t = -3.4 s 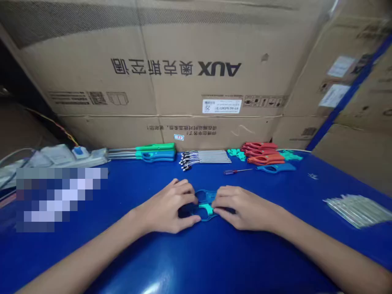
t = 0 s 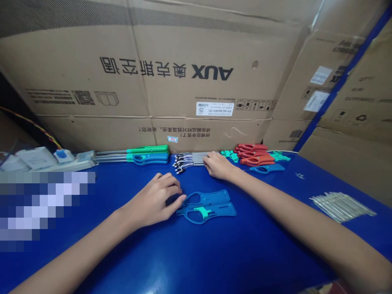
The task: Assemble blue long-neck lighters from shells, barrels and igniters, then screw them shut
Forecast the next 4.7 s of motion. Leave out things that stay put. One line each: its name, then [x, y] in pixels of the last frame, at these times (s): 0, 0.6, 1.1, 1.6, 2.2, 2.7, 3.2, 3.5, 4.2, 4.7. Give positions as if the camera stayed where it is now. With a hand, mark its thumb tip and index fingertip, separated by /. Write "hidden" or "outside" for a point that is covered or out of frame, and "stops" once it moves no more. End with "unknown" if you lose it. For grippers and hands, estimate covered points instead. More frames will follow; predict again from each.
metal barrel with wired igniter: [199, 163] [196, 157] [183, 176] [184, 179] [179, 183] [181, 189] [178, 202] [179, 203] [178, 207] [179, 209]
left hand: [185, 198]/[182, 200] [185, 198]/[182, 201] [179, 185]/[185, 171] [180, 183]/[185, 177] [181, 187]/[186, 183] [182, 191]/[187, 189] [180, 204]/[186, 203] [179, 205]/[185, 205] [177, 210]/[183, 209] [183, 219]/[187, 209]
right hand: [207, 164]/[206, 165] [209, 160]/[207, 160] [188, 179]/[184, 180] [191, 182]/[186, 177] [216, 199]/[214, 187] [218, 200]/[214, 200] [222, 200]/[216, 202] [222, 204]/[213, 205] [224, 210]/[215, 215] [223, 212]/[214, 215]

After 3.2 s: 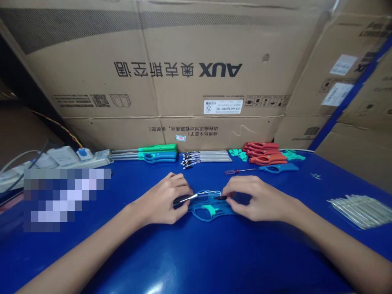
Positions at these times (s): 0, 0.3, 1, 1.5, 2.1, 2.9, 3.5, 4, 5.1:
metal barrel with wired igniter: [187, 198] [187, 199] [187, 203] [187, 205] [187, 208] [187, 208] [198, 205] [207, 203] [209, 202]
left hand: [189, 201]/[194, 200] [187, 201]/[193, 201] [186, 206]/[192, 205] [192, 215]/[195, 206] [187, 210]/[188, 212] [189, 212]/[190, 209] [207, 204]/[204, 211] [207, 204]/[210, 208] [205, 200]/[209, 204]
right hand: [230, 198]/[224, 200] [230, 202]/[222, 203] [232, 209]/[223, 213] [232, 210]/[222, 212] [232, 211]/[222, 214] [230, 207]/[220, 207] [226, 210]/[212, 206] [226, 206]/[216, 208] [215, 203]/[216, 207]

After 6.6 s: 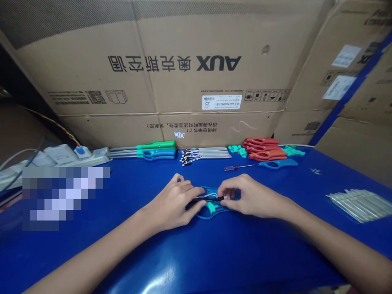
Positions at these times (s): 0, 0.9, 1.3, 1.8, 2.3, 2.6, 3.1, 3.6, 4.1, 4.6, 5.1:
green plastic trigger: [211, 207] [209, 207] [207, 206] [206, 207] [203, 208] [202, 208] [203, 207] [207, 208] stops
metal barrel with wired igniter: [195, 201] [184, 208] [183, 208] [182, 209] [187, 208] [186, 209] [187, 209] [178, 210] [179, 210] [188, 207] [188, 206]
left hand: [204, 202]/[206, 195] [210, 213]/[209, 207] [208, 212]/[206, 207] [205, 212]/[206, 207] [204, 214]/[202, 208] [204, 214]/[203, 208] [204, 213]/[202, 207] [207, 215]/[205, 209] [209, 214]/[207, 209] [197, 207]/[196, 211] [198, 204]/[197, 210]
right hand: [222, 204]/[221, 203] [233, 208]/[223, 211] [230, 210]/[219, 213] [226, 210]/[217, 213] [220, 210]/[216, 212] [224, 209]/[219, 215] [224, 210]/[220, 216] [223, 215]/[221, 219] [222, 219]/[222, 218] [217, 217]/[211, 209] [216, 217]/[209, 208]

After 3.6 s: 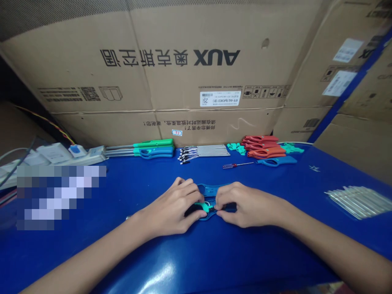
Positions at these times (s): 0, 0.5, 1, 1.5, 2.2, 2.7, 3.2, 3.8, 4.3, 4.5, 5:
metal barrel with wired igniter: [176, 209] [176, 209] [185, 206] [186, 205] [185, 205] [200, 201] [199, 200] [182, 202] [182, 199] [182, 200] [180, 205]
left hand: [205, 214]/[203, 208] [207, 213]/[205, 208] [195, 206]/[193, 210] [196, 203]/[195, 210] [196, 204]/[198, 211] [198, 203]/[197, 212] [197, 201]/[194, 212] [185, 208]/[188, 203] [180, 202]/[183, 203] [181, 199]/[184, 203] [178, 205]/[183, 211]
right hand: [221, 213]/[219, 218] [220, 217]/[220, 217] [215, 216]/[209, 208] [214, 216]/[207, 207] [213, 215]/[205, 208] [213, 213]/[205, 206] [214, 214]/[203, 207] [216, 205]/[209, 204] [216, 201]/[212, 206] stops

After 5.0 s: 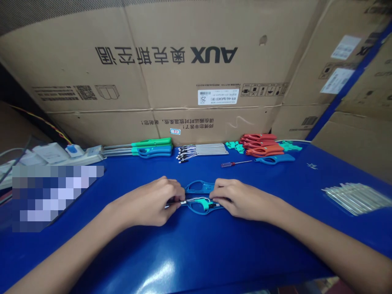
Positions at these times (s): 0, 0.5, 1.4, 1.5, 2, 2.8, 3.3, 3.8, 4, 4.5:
metal barrel with wired igniter: [178, 203] [181, 205] [182, 206] [183, 205] [185, 204] [188, 204] [183, 204] [186, 204] stops
left hand: [176, 204]/[181, 210] [180, 205]/[184, 213] [195, 203]/[197, 206] [196, 198]/[197, 206] [194, 199]/[196, 204] [189, 194]/[188, 199] [185, 190]/[186, 196] [191, 199]/[192, 205] [193, 200]/[194, 204] [193, 201]/[196, 205]
right hand: [215, 199]/[210, 204] [216, 199]/[213, 205] [214, 202]/[208, 209] [214, 202]/[206, 208] [213, 202]/[205, 206] [215, 205]/[203, 205] [215, 205]/[203, 203] [215, 201]/[203, 194] [213, 201]/[205, 202] [210, 201]/[206, 203]

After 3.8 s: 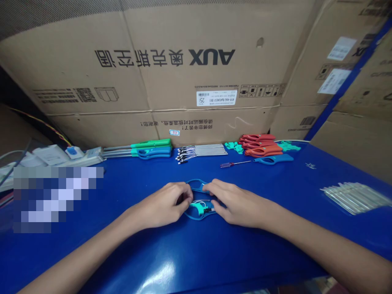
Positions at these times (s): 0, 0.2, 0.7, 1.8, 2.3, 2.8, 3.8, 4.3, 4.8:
metal barrel with wired igniter: [186, 204] [187, 204] [187, 204] [187, 206] [187, 206] [187, 205] [180, 209] [177, 209] [177, 207]
left hand: [191, 200]/[191, 205] [192, 200]/[194, 205] [193, 201]/[196, 206] [188, 204]/[193, 209] stops
right hand: [214, 201]/[202, 195] [212, 202]/[205, 202] [209, 201]/[206, 203] [210, 204]/[198, 204] [206, 204]/[199, 206] [206, 204]/[199, 207] [209, 208]/[204, 209] [212, 213]/[205, 206] [207, 206]/[204, 211]

